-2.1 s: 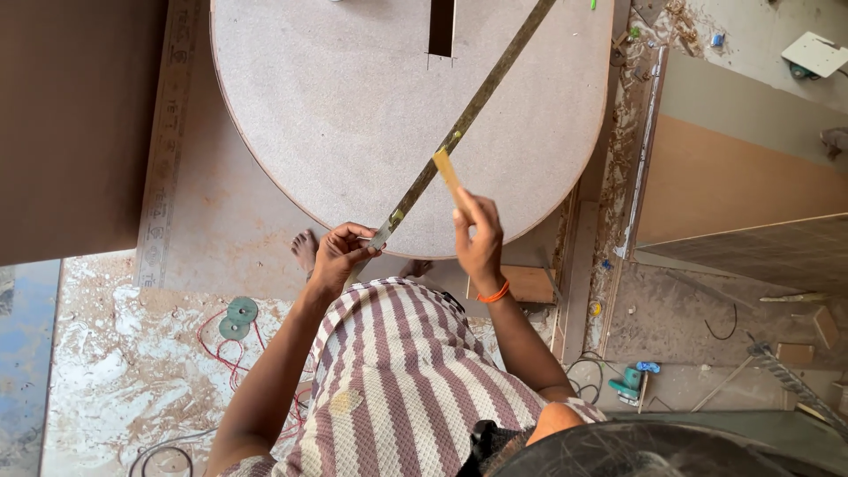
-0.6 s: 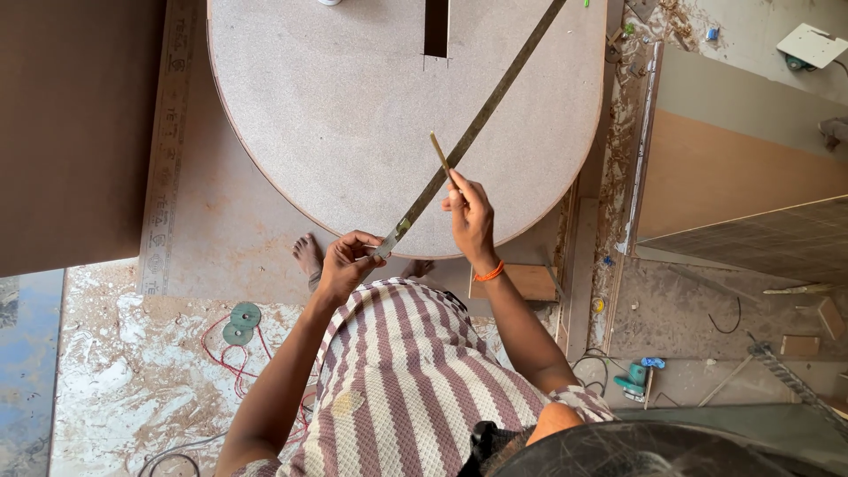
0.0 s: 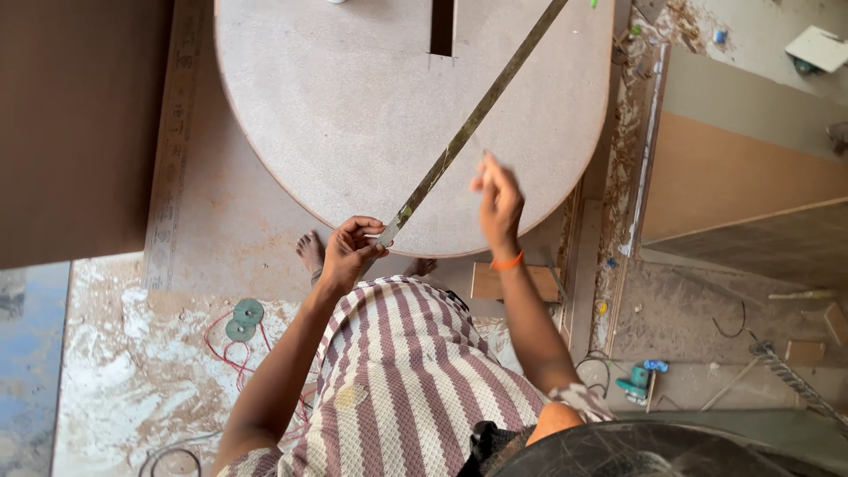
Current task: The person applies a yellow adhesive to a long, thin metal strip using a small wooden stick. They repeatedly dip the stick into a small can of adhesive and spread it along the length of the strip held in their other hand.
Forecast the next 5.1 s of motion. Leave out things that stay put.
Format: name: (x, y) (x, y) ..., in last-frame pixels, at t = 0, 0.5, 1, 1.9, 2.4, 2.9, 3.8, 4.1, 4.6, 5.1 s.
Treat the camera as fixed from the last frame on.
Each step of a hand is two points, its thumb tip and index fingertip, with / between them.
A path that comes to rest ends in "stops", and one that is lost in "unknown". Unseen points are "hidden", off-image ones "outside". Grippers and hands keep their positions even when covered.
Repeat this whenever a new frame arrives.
long thin metal strip: (457, 143) (443, 155) (429, 169) (443, 150) (426, 168) (430, 165) (440, 169) (445, 172) (437, 184) (433, 189)
small wooden stick: (482, 152) (459, 140) (442, 157) (471, 123) (433, 158) (425, 182) (450, 160) (450, 166) (442, 175) (438, 174)
left hand: (382, 245)/(380, 228) (391, 241)/(389, 224) (391, 238)/(388, 221) (391, 236)/(389, 216) (391, 236)/(389, 218) (388, 236)/(386, 216) (407, 220)/(405, 205) (419, 221)/(429, 191) (422, 219)/(427, 206) (420, 218)/(425, 206)
right hand: (485, 176)/(483, 156) (475, 160)/(467, 148) (458, 182)/(450, 168) (488, 148)/(483, 133) (453, 178)/(445, 166) (446, 203)/(435, 190) (466, 180)/(460, 168) (462, 182)/(456, 174) (455, 187)/(448, 181) (444, 196)/(442, 185)

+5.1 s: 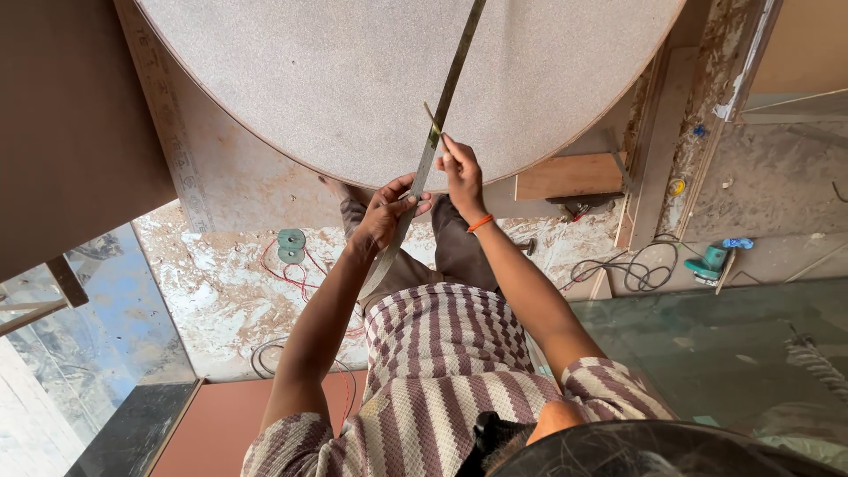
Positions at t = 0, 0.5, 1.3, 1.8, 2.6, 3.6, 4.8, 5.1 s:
long thin metal strip: (429, 152) (427, 153) (429, 156) (425, 157) (423, 167) (428, 159) (413, 160) (413, 153)
small wooden stick: (435, 125) (447, 113) (425, 167) (434, 184) (414, 178) (470, 96) (466, 157) (449, 172)
left hand: (416, 199)/(422, 175) (413, 200)/(416, 188) (415, 211)/(416, 186) (410, 207)/(410, 192) (407, 223)/(392, 192) (411, 216)/(416, 218) (401, 208)/(406, 212) (401, 205)/(405, 209)
right hand: (446, 156)/(444, 138) (468, 139)/(459, 123) (448, 180)/(438, 169) (452, 198)/(447, 177) (440, 188)/(428, 179) (470, 124)/(460, 121) (466, 176)/(454, 185) (445, 189)/(442, 192)

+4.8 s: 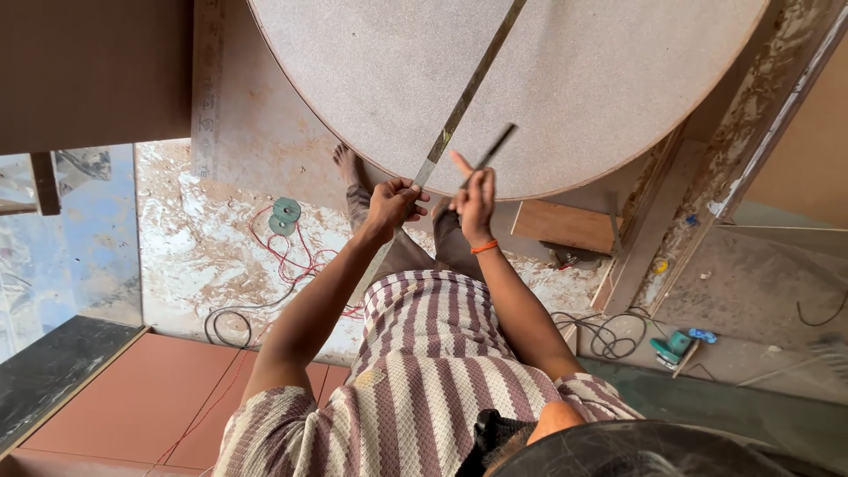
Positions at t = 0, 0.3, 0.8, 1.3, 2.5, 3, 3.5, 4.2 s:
long thin metal strip: (440, 143) (442, 137) (450, 141) (441, 151) (445, 147) (438, 154) (435, 160) (430, 169)
small wooden stick: (490, 152) (471, 160) (459, 107) (444, 148) (453, 136) (442, 139) (458, 116) (437, 166)
left hand: (416, 185)/(419, 190) (416, 182)/(418, 187) (425, 194)/(429, 187) (424, 201)/(430, 185) (426, 212)/(432, 188) (421, 203)/(427, 184) (418, 204)/(415, 199) (417, 221)/(420, 194)
right hand: (485, 170)/(471, 176) (464, 174)/(459, 178) (483, 124)/(479, 112) (465, 165)/(457, 157) (463, 156)/(462, 147) (455, 172)/(450, 160) (474, 141)/(471, 130) (456, 186)/(451, 180)

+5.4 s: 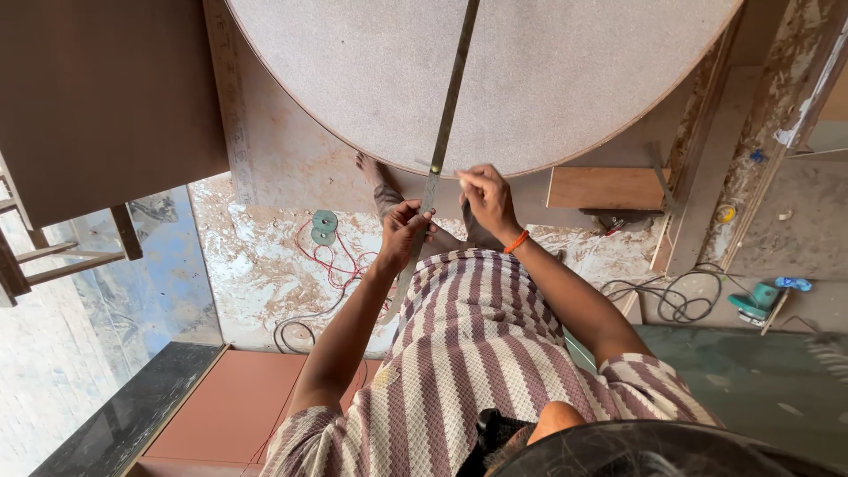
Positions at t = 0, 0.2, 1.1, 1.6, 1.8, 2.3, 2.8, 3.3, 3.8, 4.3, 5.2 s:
long thin metal strip: (437, 160) (438, 157) (437, 171) (440, 174) (437, 172) (433, 177) (433, 182) (435, 183) (439, 185) (430, 177) (447, 176)
small wooden stick: (440, 171) (445, 139) (446, 147) (444, 160) (445, 187) (449, 152) (434, 175) (440, 166) (432, 172) (424, 198) (457, 221)
left hand: (427, 213)/(427, 205) (427, 211)/(427, 204) (432, 221)/(436, 205) (431, 217)/(434, 207) (428, 215)/(431, 205) (423, 228)/(430, 206) (421, 225)/(428, 221) (421, 229)/(429, 221) (426, 228)/(432, 219) (422, 216)/(424, 208) (424, 218)/(435, 207)
right hand: (463, 178)/(456, 171) (464, 163)/(459, 155) (468, 163)/(464, 159) (463, 184)/(457, 181) (459, 205)/(459, 199) (467, 168)/(462, 157) (457, 202)/(452, 191) (460, 193)/(458, 183) (455, 195)/(451, 186) (446, 216)/(445, 202) (463, 212)/(457, 205)

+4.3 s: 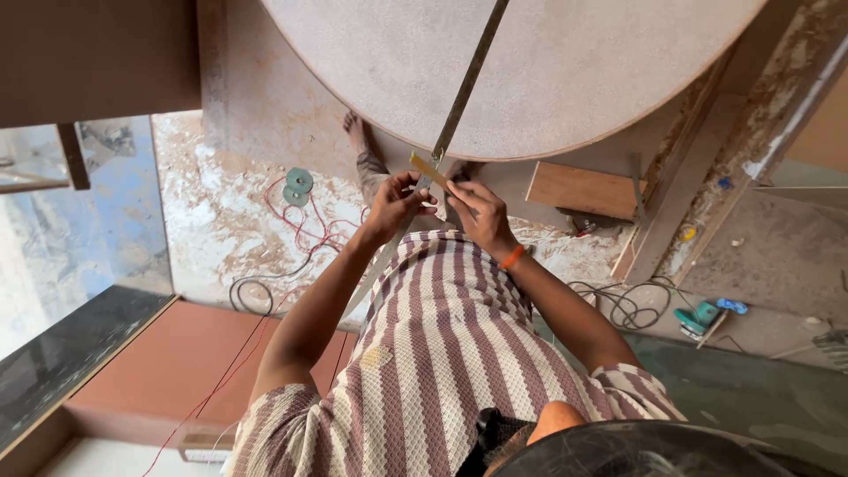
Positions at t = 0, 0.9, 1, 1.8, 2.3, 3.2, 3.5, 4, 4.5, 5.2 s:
long thin metal strip: (439, 151) (459, 153) (458, 158) (470, 162) (467, 167) (463, 171) (464, 174) (455, 174) (459, 177) (463, 174)
small wooden stick: (431, 172) (460, 202) (466, 156) (479, 143) (464, 161) (454, 177) (469, 158) (466, 172) (466, 192) (466, 186)
left hand: (425, 192)/(427, 184) (428, 194)/(440, 184) (429, 193)/(438, 186) (432, 213)/(446, 189) (434, 209)/(437, 196) (432, 217)/(444, 190) (432, 217)/(446, 193) (438, 208)/(446, 190) (440, 210)/(448, 193) (431, 209)/(452, 191)
right hand: (451, 195)/(452, 180) (469, 194)/(463, 185) (472, 191)/(467, 180) (486, 180)/(490, 163) (470, 194)/(475, 174) (464, 204)/(467, 187) (474, 196)/(475, 179) (469, 204)/(477, 181) (472, 226)/(477, 203) (483, 209)/(476, 203)

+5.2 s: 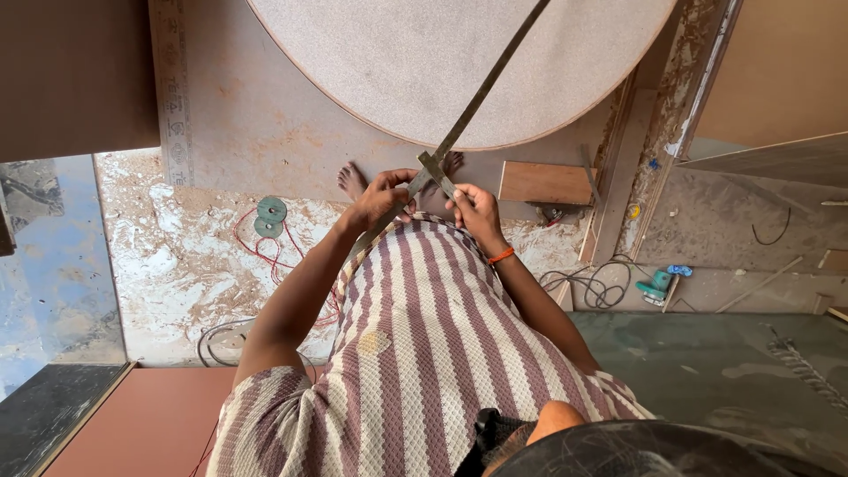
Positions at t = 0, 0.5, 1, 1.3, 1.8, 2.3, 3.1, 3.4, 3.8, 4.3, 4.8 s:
long thin metal strip: (435, 160) (441, 158) (433, 154) (447, 137) (398, 108) (339, 27) outside outside outside outside outside
small wooden stick: (437, 174) (457, 128) (436, 169) (447, 164) (441, 11) outside outside outside outside outside outside
left hand: (409, 197)/(426, 179) (412, 196)/(419, 185) (409, 191)/(413, 181) (402, 188)/(406, 176) (361, 147)/(362, 154) (302, 50)/(298, 61) outside/(268, 3) outside/(268, 5) outside/(265, 6) outside/(256, 6) outside/(252, 13)
right hand: (456, 191)/(448, 189) (478, 161)/(476, 145) (449, 191)/(443, 172) (463, 185)/(458, 168) (458, 38)/(459, 35) outside outside outside outside outside outside

